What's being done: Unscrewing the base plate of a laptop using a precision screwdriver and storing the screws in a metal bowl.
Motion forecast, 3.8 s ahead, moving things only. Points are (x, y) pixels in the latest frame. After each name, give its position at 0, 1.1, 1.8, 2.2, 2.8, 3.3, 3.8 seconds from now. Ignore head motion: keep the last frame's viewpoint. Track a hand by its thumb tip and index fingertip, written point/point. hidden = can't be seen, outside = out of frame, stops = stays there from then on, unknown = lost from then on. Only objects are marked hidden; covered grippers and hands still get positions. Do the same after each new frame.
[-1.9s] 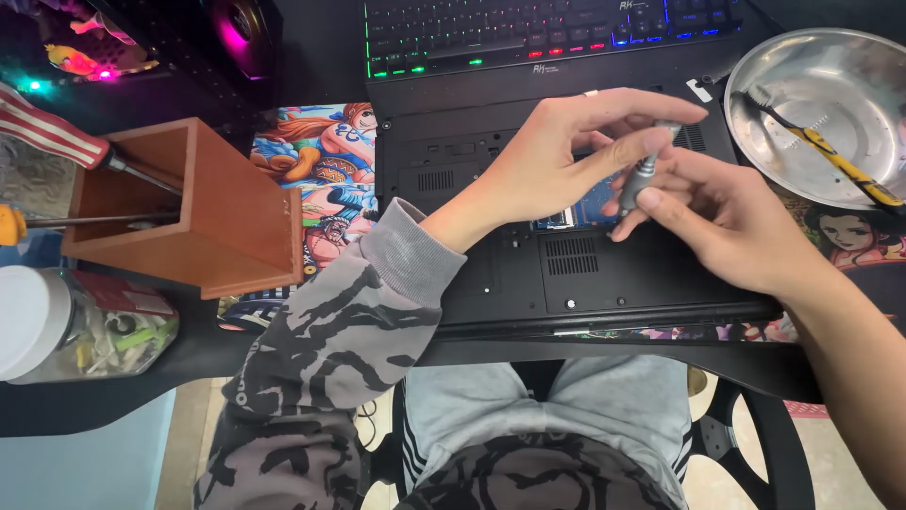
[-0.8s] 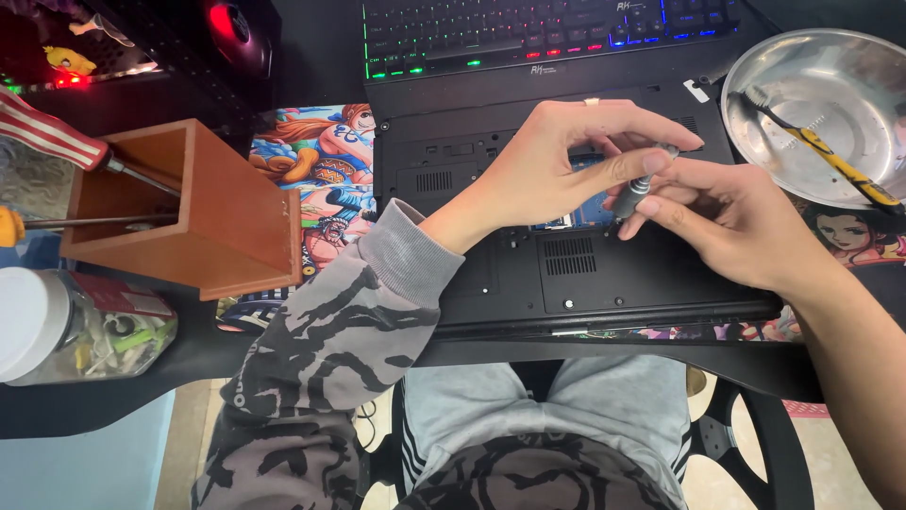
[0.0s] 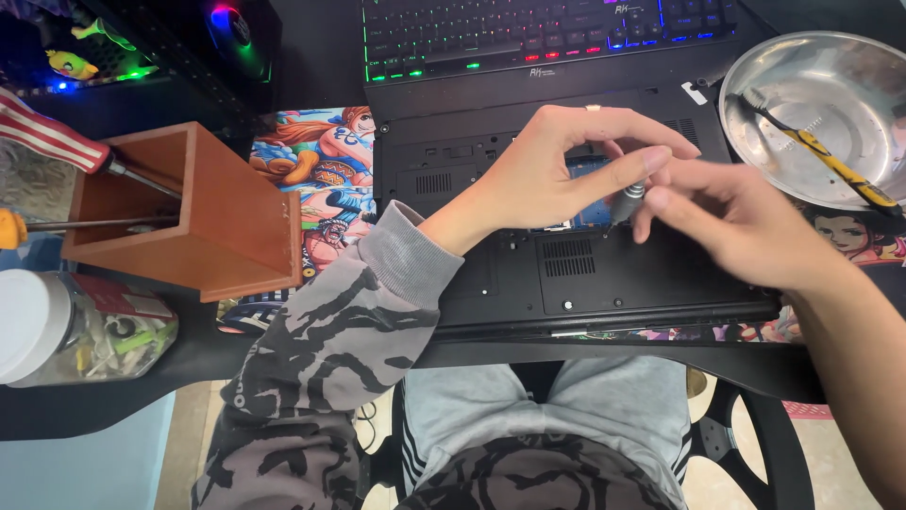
right hand: (651, 194)/(640, 239) (673, 175)/(638, 160) (625, 222)/(625, 238) (630, 216)/(625, 227) (626, 215)/(613, 221) (652, 194)/(618, 166) (680, 164)/(649, 165)

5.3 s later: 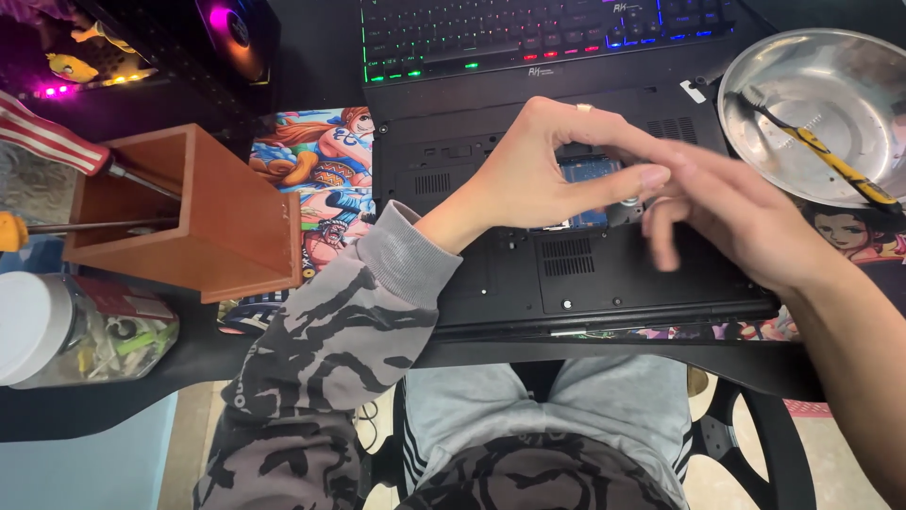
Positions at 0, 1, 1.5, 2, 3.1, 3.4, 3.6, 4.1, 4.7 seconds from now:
right hand: (675, 164)/(608, 150) (710, 125)/(640, 134) (690, 157)/(617, 171) (717, 129)/(643, 136) (706, 143)/(623, 140) (706, 151)/(631, 131) (706, 151)/(633, 122) (720, 124)/(645, 130) (716, 128)/(641, 133)

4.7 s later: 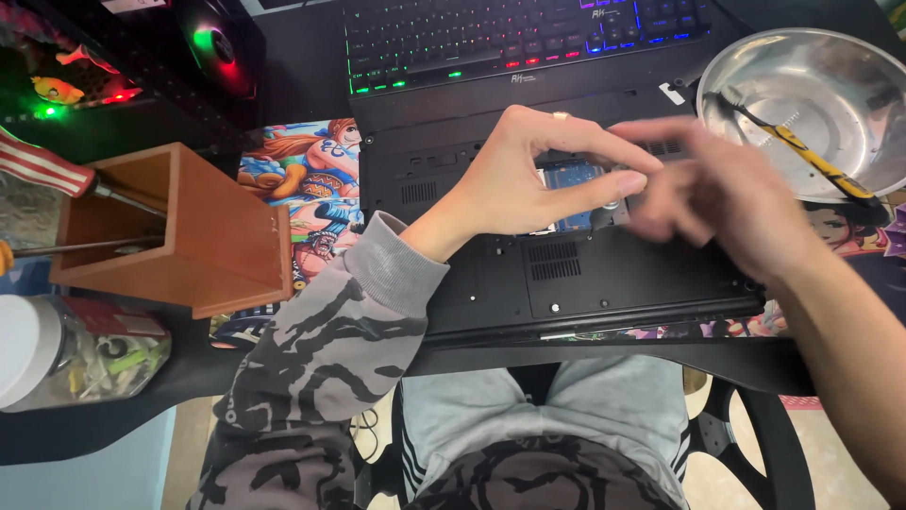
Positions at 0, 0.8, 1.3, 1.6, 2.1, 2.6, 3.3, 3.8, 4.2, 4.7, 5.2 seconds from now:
right hand: (688, 133)/(618, 138) (679, 154)/(595, 150) (694, 136)/(618, 146) (695, 137)/(614, 143) (688, 137)/(615, 138) (685, 149)/(604, 136) (700, 119)/(620, 133) (647, 175)/(592, 163) (681, 142)/(629, 148) (613, 224)/(599, 225) (638, 203)/(615, 168)

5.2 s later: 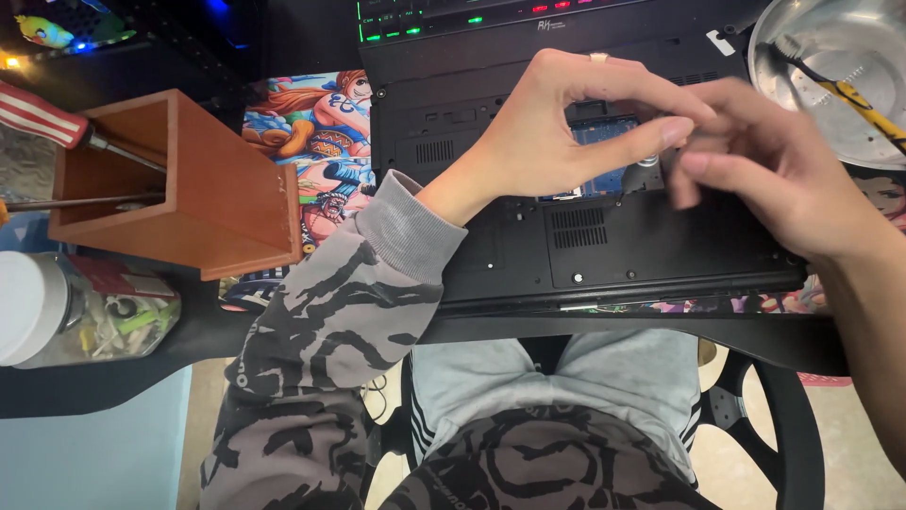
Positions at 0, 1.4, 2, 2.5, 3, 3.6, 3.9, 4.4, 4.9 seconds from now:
grey precision screwdriver: (646, 163) (646, 164) (647, 166) (646, 167) (647, 165) (647, 163) (647, 161) (647, 164) (717, 118)
left hand: (689, 129)/(705, 120) (688, 131)/(703, 122) (686, 134)/(701, 118) (688, 134)/(706, 123) (688, 133)/(699, 121) (687, 132)/(697, 120) (687, 129)/(698, 117) (686, 134)/(701, 118) (694, 106)/(730, 48)
right hand: (684, 160)/(660, 120) (723, 111)/(657, 91) (746, 94)/(669, 90) (754, 102)/(663, 100) (754, 102)/(656, 89) (761, 96)/(660, 76) (758, 94)/(650, 86) (778, 64)/(679, 84) (701, 154)/(702, 153)

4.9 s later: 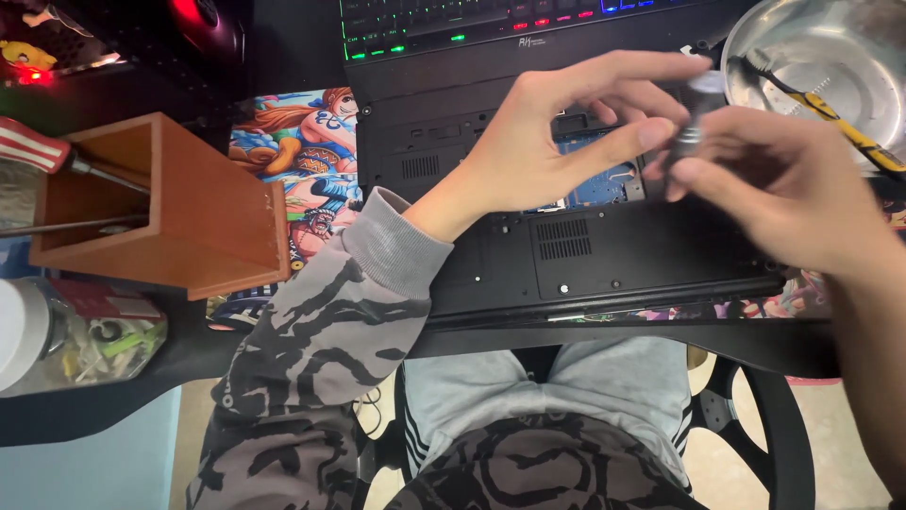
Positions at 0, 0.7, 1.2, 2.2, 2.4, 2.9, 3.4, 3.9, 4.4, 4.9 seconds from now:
grey precision screwdriver: (688, 137) (828, 151) (818, 154) (805, 155) (806, 157) (807, 152) (807, 148) (804, 148) (789, 156) (795, 161)
left hand: (664, 129)/(695, 74) (811, 165)/(837, 143) (795, 162)/(820, 142) (791, 169)/(813, 143) (800, 175)/(813, 152) (804, 172)/(827, 164) (796, 167)/(814, 154) (797, 167)/(818, 136) (819, 139)/(879, 109) (820, 153)/(873, 116)
right hand: (677, 170)/(677, 169) (795, 174)/(797, 151) (779, 178)/(794, 176) (768, 181)/(798, 180) (765, 187)/(801, 184) (777, 190)/(787, 118) (856, 197)/(857, 90) (781, 194)/(823, 144) (768, 185)/(776, 201) outside/(863, 150)

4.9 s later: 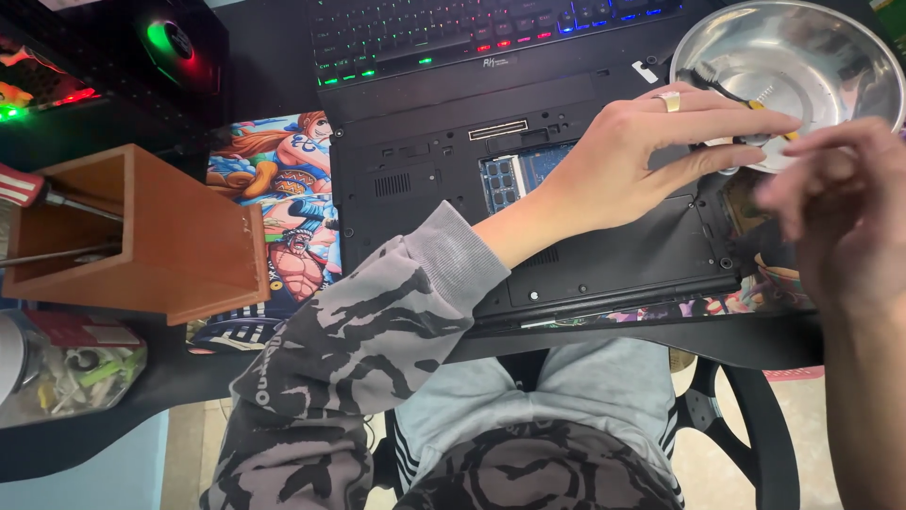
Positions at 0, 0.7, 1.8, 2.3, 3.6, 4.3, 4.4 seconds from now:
right hand: (875, 137)/(797, 155) (855, 145)/(773, 140) (888, 130)/(776, 112) (868, 138)/(763, 111) (861, 140)/(765, 97) (897, 131)/(781, 113) (860, 144)/(761, 106)

